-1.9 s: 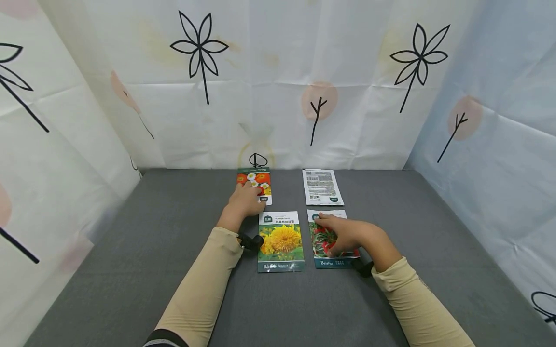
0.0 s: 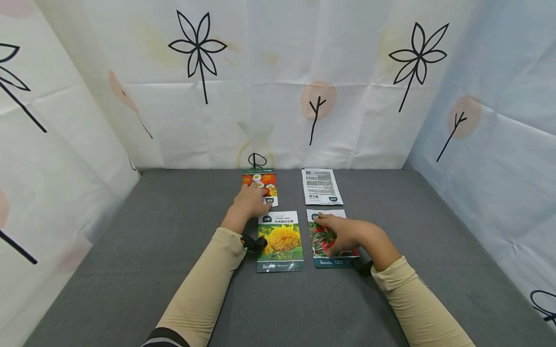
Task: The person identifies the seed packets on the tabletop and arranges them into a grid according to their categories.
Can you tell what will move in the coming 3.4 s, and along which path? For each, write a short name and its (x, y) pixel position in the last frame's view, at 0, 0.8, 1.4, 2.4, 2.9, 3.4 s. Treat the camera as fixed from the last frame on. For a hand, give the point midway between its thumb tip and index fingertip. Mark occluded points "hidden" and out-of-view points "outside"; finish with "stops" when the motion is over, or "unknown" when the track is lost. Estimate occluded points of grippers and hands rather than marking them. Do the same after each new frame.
seed packet with orange and white flowers: (260, 187) (263, 188) (267, 188) (272, 188) stops
left hand: (268, 199) (272, 200) (274, 200) (278, 200) stops

